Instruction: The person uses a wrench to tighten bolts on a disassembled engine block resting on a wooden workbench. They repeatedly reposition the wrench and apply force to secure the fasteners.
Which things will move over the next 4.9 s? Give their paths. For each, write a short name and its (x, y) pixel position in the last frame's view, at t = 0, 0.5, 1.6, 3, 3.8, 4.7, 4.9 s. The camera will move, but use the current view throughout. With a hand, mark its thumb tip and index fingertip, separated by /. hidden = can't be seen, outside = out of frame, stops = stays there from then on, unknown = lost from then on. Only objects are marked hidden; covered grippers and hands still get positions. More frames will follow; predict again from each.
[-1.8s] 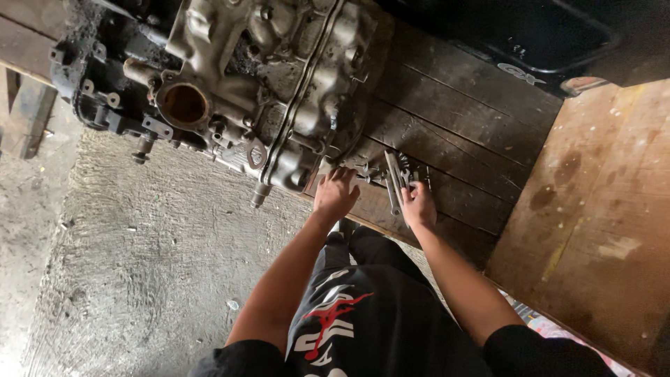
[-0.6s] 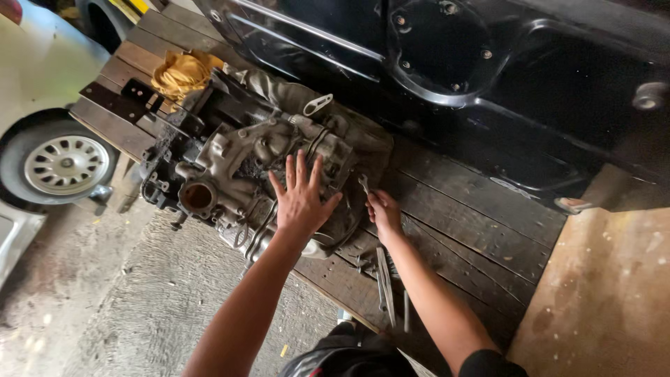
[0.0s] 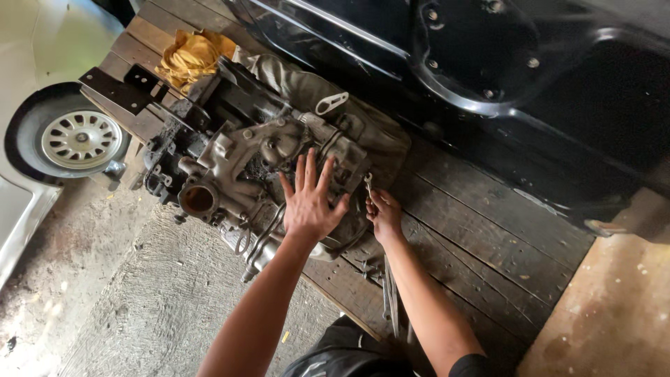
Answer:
small silver open-end wrench: (370, 188) (366, 190) (391, 182) (376, 183) (380, 189) (377, 175) (390, 175)
left hand: (348, 198)/(330, 152) (348, 199)/(331, 153) (343, 201)/(331, 151) (341, 216)/(347, 164) (342, 216)/(348, 164) (341, 212)/(349, 164) (340, 211)/(348, 162)
right hand: (373, 193)/(371, 192) (370, 192)/(363, 192) (395, 192)/(394, 191) (382, 184)/(382, 181) (385, 195)/(386, 191) (385, 176)/(391, 171) (400, 178)/(404, 176)

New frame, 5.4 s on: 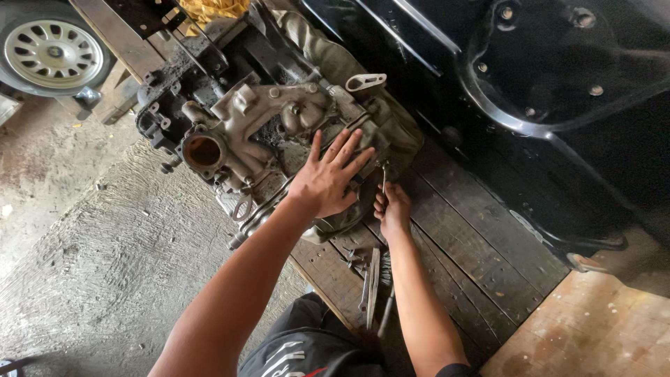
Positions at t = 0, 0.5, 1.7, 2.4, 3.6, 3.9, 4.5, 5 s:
small silver open-end wrench: (384, 179) (381, 177) (389, 175) (376, 179) (402, 164) (399, 180) (383, 179) (374, 177)
right hand: (387, 182)/(381, 189) (383, 182)/(379, 187) (391, 183)/(389, 188) (381, 183)/(372, 188) (409, 171)/(412, 170) (401, 188)/(398, 192) (386, 185)/(381, 189) (372, 184)/(367, 180)

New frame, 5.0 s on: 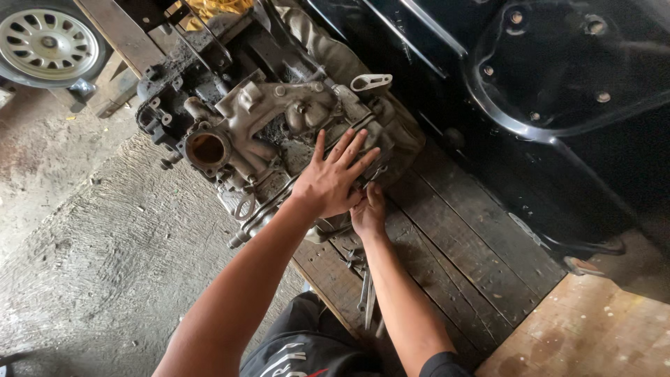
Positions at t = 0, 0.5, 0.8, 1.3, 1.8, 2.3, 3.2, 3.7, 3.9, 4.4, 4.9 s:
small silver open-end wrench: (375, 178) (379, 181) (386, 178) (381, 175) (385, 177) (381, 178) (421, 155) (381, 178) (379, 180) (374, 180) (385, 175)
right hand: (373, 185)/(368, 181) (383, 184)/(376, 187) (389, 181)/(383, 183) (384, 180)/(378, 182) (391, 180)/(389, 184) (386, 181)/(379, 181) (430, 160)/(434, 158) (385, 185)/(378, 191) (383, 185)/(375, 192) (376, 185)/(366, 188) (388, 179)/(384, 186)

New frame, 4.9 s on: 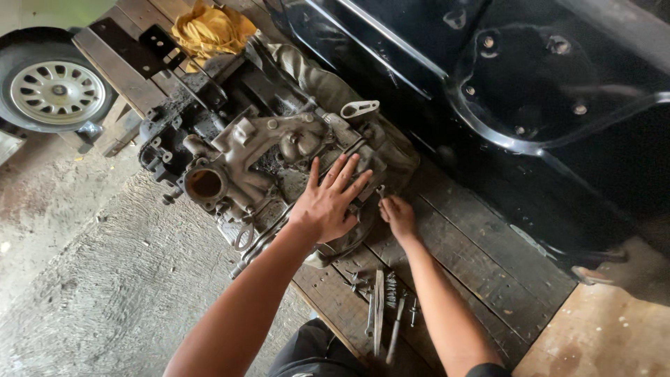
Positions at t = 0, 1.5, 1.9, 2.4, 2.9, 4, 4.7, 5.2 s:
small silver open-end wrench: (382, 195) (380, 197) (395, 183) (384, 206) (378, 201) (374, 199) (406, 186) (384, 196)
right hand: (385, 198)/(381, 206) (383, 203)/(379, 210) (406, 186)/(410, 185) (386, 213)/(379, 218) (379, 208)/(372, 213) (374, 205)/(368, 210) (410, 194)/(405, 201) (387, 204)/(381, 211)

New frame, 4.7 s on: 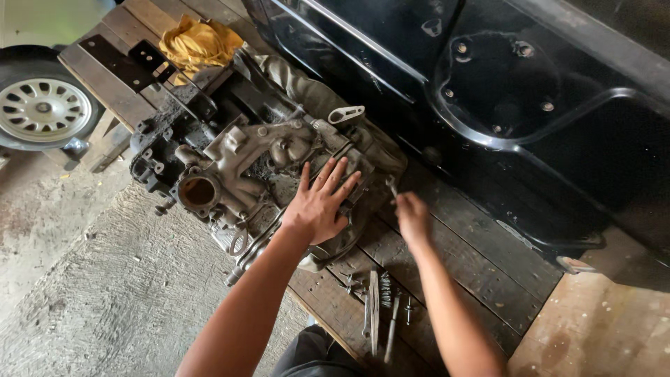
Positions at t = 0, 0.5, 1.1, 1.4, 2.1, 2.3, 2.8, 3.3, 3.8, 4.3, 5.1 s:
small silver open-end wrench: (394, 188) (373, 199) (366, 201) (374, 198) (388, 200) (369, 204) (370, 205) (376, 197) (398, 191) (374, 203) (376, 199)
right hand: (398, 196)/(393, 203) (376, 207)/(371, 214) (365, 209)/(360, 210) (379, 202)/(375, 208) (390, 209)/(387, 214) (371, 211)/(367, 219) (371, 210)/(365, 218) (378, 202)/(374, 207) (400, 198)/(396, 206) (379, 207)/(371, 215) (377, 204)/(374, 210)

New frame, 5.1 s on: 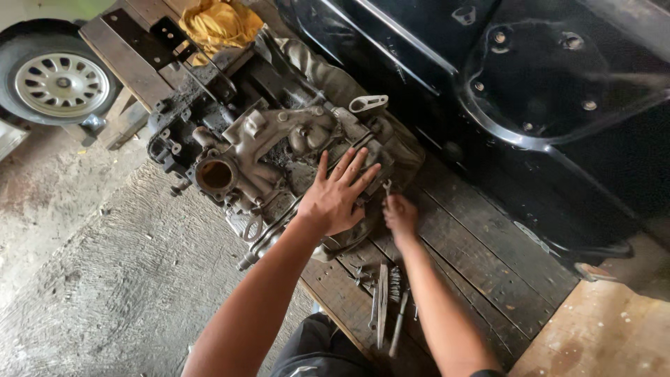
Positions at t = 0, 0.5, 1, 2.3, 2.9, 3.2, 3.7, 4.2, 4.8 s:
small silver open-end wrench: (388, 192) (413, 195) (388, 197) (434, 167) (385, 198) stops
right hand: (389, 197)/(385, 203) (416, 203)/(411, 210) (391, 200)/(383, 210) (442, 172)/(443, 175) (387, 203)/(380, 212) (383, 203)/(374, 208) (385, 201)/(372, 207) (385, 201)/(371, 200) (387, 200)/(374, 207)

